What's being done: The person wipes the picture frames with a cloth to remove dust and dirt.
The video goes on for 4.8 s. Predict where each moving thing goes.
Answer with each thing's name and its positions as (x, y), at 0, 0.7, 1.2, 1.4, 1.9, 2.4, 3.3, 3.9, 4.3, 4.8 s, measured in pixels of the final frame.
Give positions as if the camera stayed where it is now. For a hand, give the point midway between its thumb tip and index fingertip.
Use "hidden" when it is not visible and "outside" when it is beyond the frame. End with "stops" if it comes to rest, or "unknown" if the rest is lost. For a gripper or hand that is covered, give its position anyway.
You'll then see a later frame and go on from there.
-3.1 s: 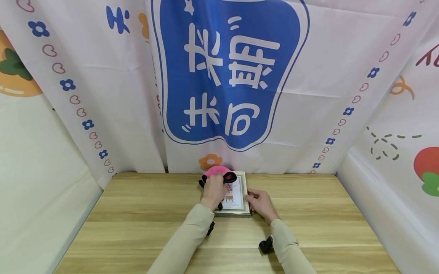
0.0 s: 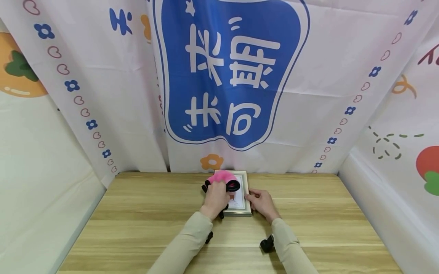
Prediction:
pink cloth with black trim: (222, 181) (235, 184) (237, 187) (239, 186) (218, 170) (219, 189) (232, 191) (239, 192) (225, 188) (190, 206)
left hand: (221, 192) (230, 193) (231, 193) (229, 188) (208, 177) (214, 201) (230, 203) (229, 197) (214, 184) (177, 197)

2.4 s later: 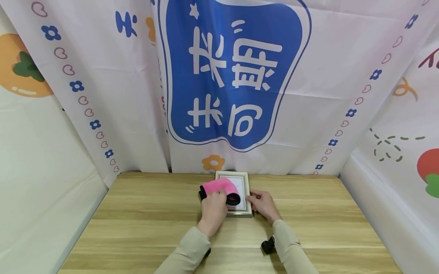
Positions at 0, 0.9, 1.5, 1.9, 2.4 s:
pink cloth with black trim: (220, 190) (234, 191) (240, 193) (227, 189) (192, 206)
left hand: (215, 201) (231, 204) (230, 198) (216, 185) (179, 197)

